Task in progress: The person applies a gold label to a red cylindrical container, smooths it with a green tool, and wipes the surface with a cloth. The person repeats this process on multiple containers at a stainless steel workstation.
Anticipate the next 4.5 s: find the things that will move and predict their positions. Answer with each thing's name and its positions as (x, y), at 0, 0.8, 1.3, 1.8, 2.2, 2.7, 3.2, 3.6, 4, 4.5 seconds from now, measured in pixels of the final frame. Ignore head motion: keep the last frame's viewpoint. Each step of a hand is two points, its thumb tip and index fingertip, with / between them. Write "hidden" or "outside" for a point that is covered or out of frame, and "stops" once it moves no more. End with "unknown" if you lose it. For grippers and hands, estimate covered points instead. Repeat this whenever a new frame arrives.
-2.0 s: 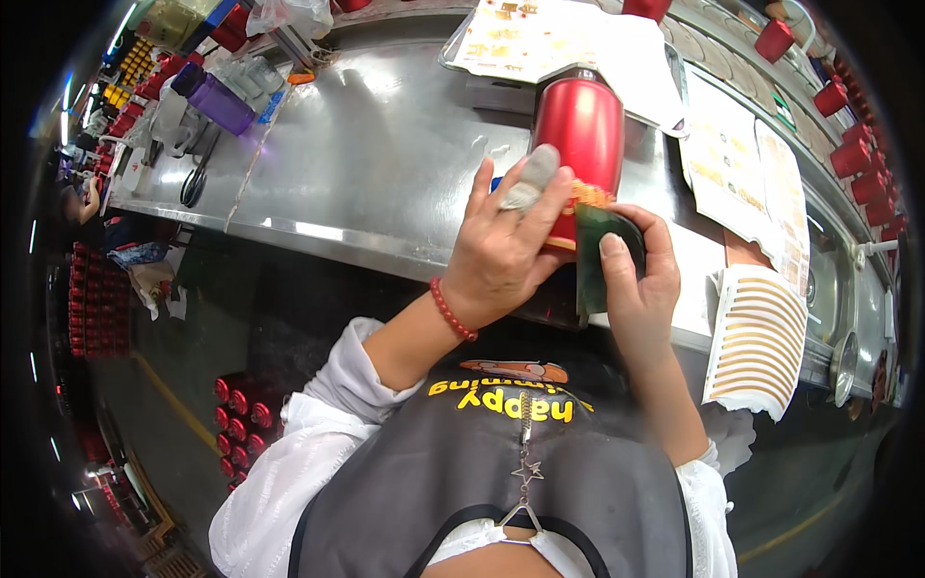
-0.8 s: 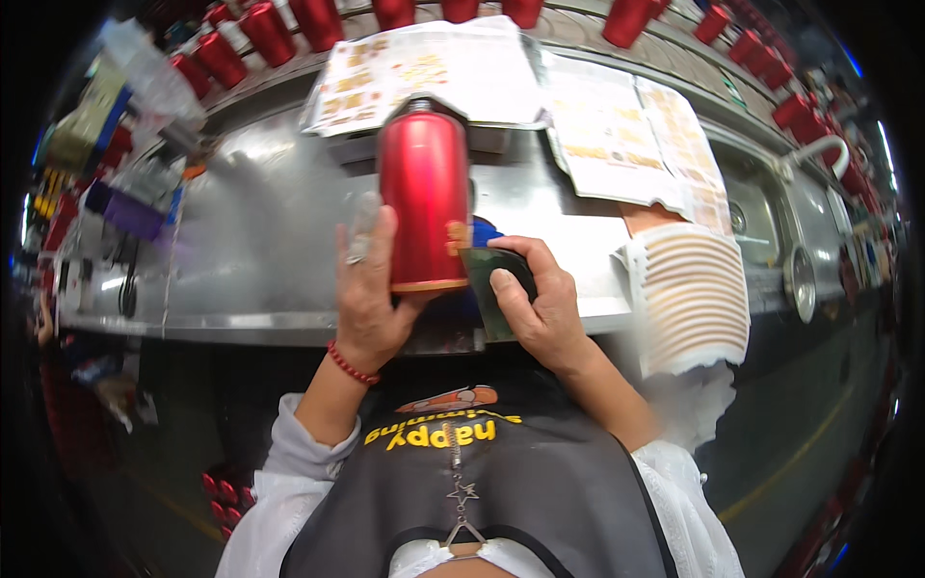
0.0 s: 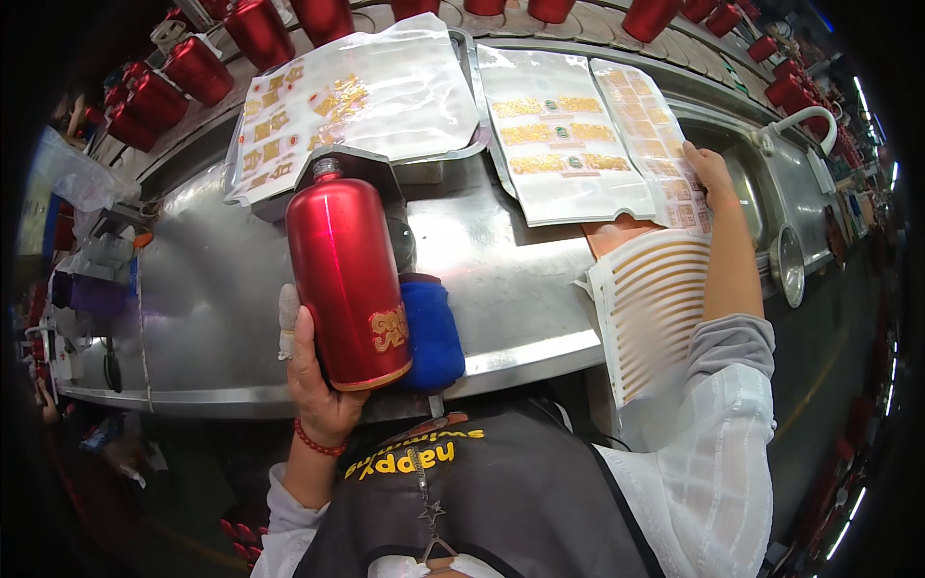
red bottle: (348, 279) (354, 279) (350, 294) (329, 288) (316, 309) (321, 276) (361, 276) (361, 279) (381, 274) (367, 280)
dark green scraper: hidden hidden hidden hidden (413, 293) (451, 260) hidden hidden hidden hidden
small gold label with square emblem: hidden hidden hidden hidden (382, 288) (411, 272) (439, 234) (439, 239) (431, 250) (416, 269)
left hand: (378, 379)/(301, 306) (390, 373)/(316, 308) (410, 369)/(313, 302) (376, 302)/(361, 279) (357, 325)/(346, 317) (371, 317)/(350, 290) (404, 363)/(315, 292) (409, 359)/(309, 286) (419, 360)/(327, 282) (410, 366)/(313, 283)
right hand: (682, 147)/(683, 158) (605, 83)/(615, 94) (575, 66)/(577, 60) (409, 270)/(389, 280) (390, 336)/(376, 244) (405, 276)/(428, 268) (467, 224)/(474, 221) (457, 241)/(466, 236) (473, 252)/(477, 250) (425, 260)/(442, 254)

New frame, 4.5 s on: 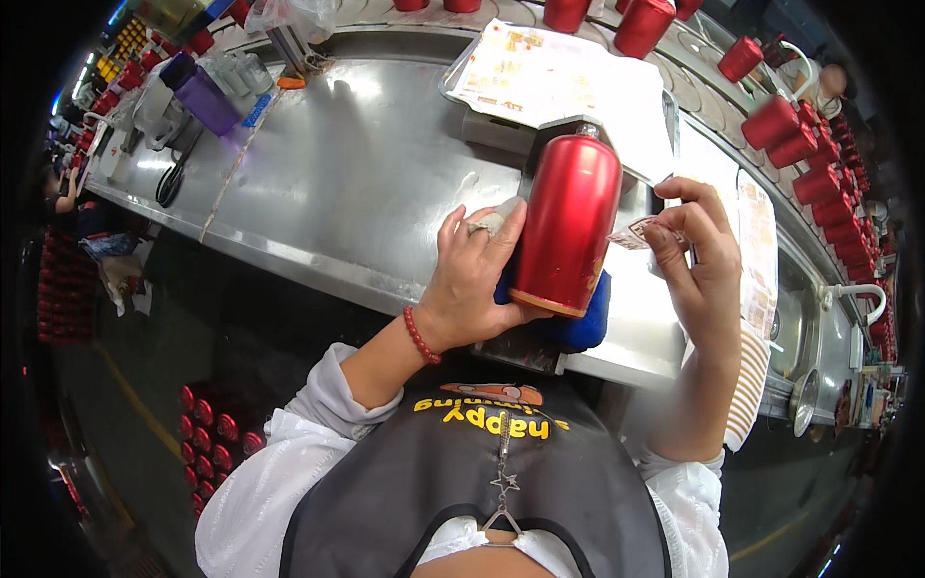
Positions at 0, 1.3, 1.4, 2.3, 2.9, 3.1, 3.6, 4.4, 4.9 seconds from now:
red bottle: (567, 224) (558, 216) stops
small gold label with square emblem: (636, 233) (579, 209) (578, 209) (567, 198) stops
left hand: (551, 313)/(522, 200) (542, 214)/(520, 154) (564, 206)/(533, 142) (567, 189)/(531, 134) (566, 190)/(530, 134) (567, 190)/(531, 135) (563, 187)/(533, 136) (552, 211)/(517, 128) (541, 301)/(513, 198)
right hand: (647, 230)/(660, 233) (590, 187)/(607, 187) (584, 186)/(603, 182) (571, 232)/(580, 182) (572, 234)/(584, 184) (574, 238)/(586, 188) (577, 242)/(587, 193) (603, 141)/(614, 124) (599, 144)/(610, 128)

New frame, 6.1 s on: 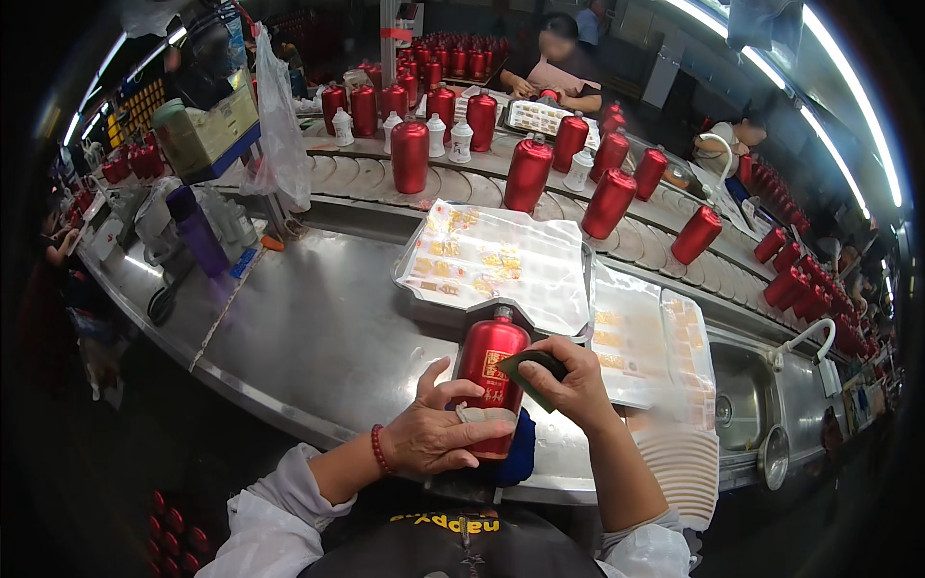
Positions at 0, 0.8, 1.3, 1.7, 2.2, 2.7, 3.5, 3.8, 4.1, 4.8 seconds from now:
red bottle: (488, 384) (495, 380) (511, 368) (230, 487) (171, 478) (167, 483) hidden hidden hidden hidden
red bottle: hidden hidden hidden hidden hidden hidden (517, 172) (561, 179) (486, 350) (484, 392)
dark green scraper: (529, 373) (509, 412) (601, 361) (511, 358) (511, 367) (473, 288) hidden hidden hidden hidden
small gold label with square emblem: (494, 377) (510, 366) (522, 342) (238, 486) hidden hidden hidden hidden hidden hidden
left hand: (478, 465)/(505, 423) (473, 305)/(498, 322) (509, 297)/(509, 306) (187, 460)/(186, 453) (156, 467)/(154, 476) (163, 460)/(161, 476) (186, 421)/(178, 403) (263, 352)/(259, 316) (437, 335)/(473, 267) (481, 330)/(504, 338)
right hand: (525, 366)/(528, 358) (513, 420)/(510, 400) (607, 343)/(611, 329) (507, 337)/(511, 316) (505, 344)/(514, 332) (486, 279)/(470, 259) (522, 143)/(534, 141) (572, 135)/(586, 139) (526, 265)/(531, 271) (515, 366)/(528, 336)

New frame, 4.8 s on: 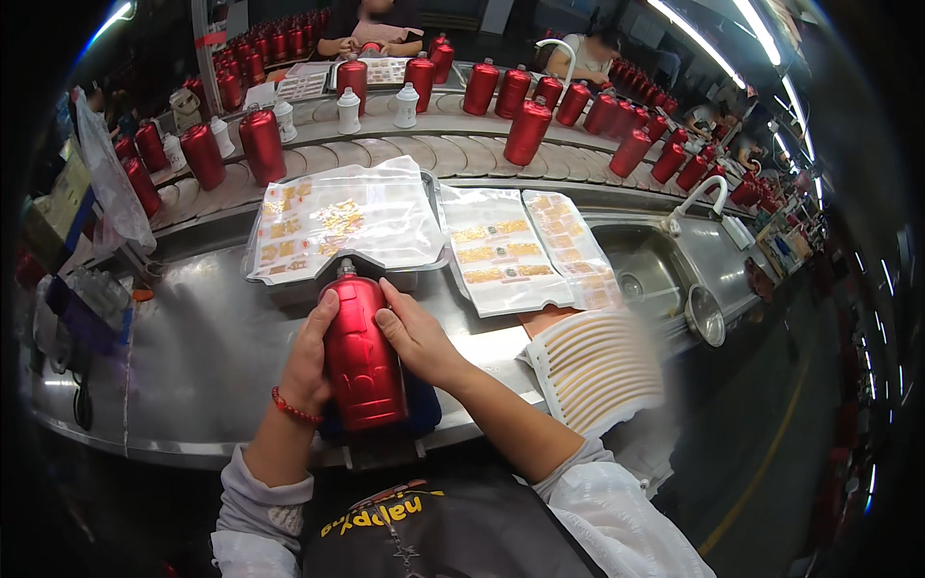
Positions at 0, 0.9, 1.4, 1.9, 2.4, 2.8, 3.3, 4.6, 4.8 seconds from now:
gold label with large Chinese characters: hidden hidden hidden (383, 213) (382, 200) (366, 186) (328, 189) (366, 325) (365, 326)
left hand: (330, 292)/(358, 291) (387, 409)/(330, 336) (322, 362)/(315, 320) (302, 258)/(304, 247) (302, 273)/(303, 258) (303, 274)/(303, 259) (324, 198)/(310, 176) (365, 343)/(322, 299) (353, 340)/(323, 299)
right hand: (377, 314)/(384, 280) (408, 218)/(391, 215) (399, 210)/(376, 208) (389, 201)/(384, 196) (373, 175)/(373, 165) (370, 163)/(372, 158) (342, 173)/(346, 166) (358, 279)/(370, 276) (357, 281)/(369, 275)

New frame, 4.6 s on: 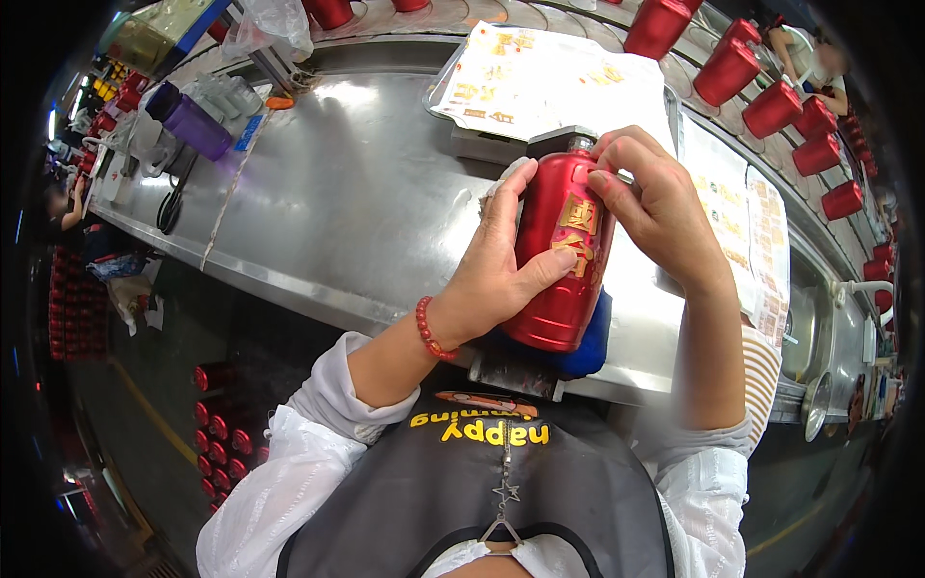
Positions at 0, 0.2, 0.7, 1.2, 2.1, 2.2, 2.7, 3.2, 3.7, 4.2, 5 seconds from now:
left hand: (574, 257)/(528, 172) (564, 247)/(529, 173) (556, 241)/(526, 168) (566, 253)/(530, 173) (553, 238)/(530, 173) (551, 221)/(533, 166) (572, 169)/(558, 152) (581, 198)/(591, 163) (578, 165)/(572, 160) (581, 169)/(573, 158) (560, 249)/(536, 172)
right hand: (595, 175)/(610, 178) (594, 176)/(610, 177) (592, 175)/(604, 172) (589, 178)/(605, 172) (584, 249)/(623, 193) (585, 249)/(623, 192) (583, 254)/(620, 196) stops

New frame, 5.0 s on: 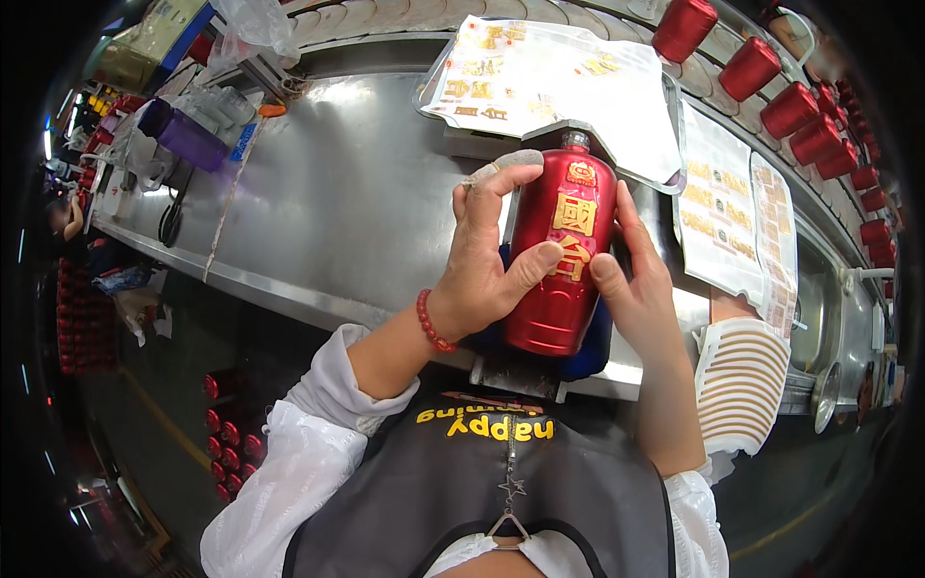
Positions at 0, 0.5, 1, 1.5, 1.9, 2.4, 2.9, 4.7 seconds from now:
dark green scraper: hidden hidden (652, 192) (648, 185) (580, 318) (617, 242) (624, 241) hidden
gold label with large Chinese characters: (572, 231) (573, 230) (573, 234) (572, 242) (568, 231) (573, 233) (573, 234) (545, 243)
left hand: (558, 252)/(530, 172) (553, 306)/(557, 221) (567, 281)/(598, 215) (570, 248)/(600, 200) (516, 248)/(502, 168) (526, 336)/(554, 264) (559, 243)/(591, 188) (534, 343)/(495, 242)
right hand: (595, 252)/(620, 190) (585, 263)/(620, 184) (637, 198)/(650, 157) (639, 158)/(643, 149) (559, 315)/(555, 291) (619, 223)/(625, 216) (632, 214)/(622, 214) (731, 176)/(748, 182)

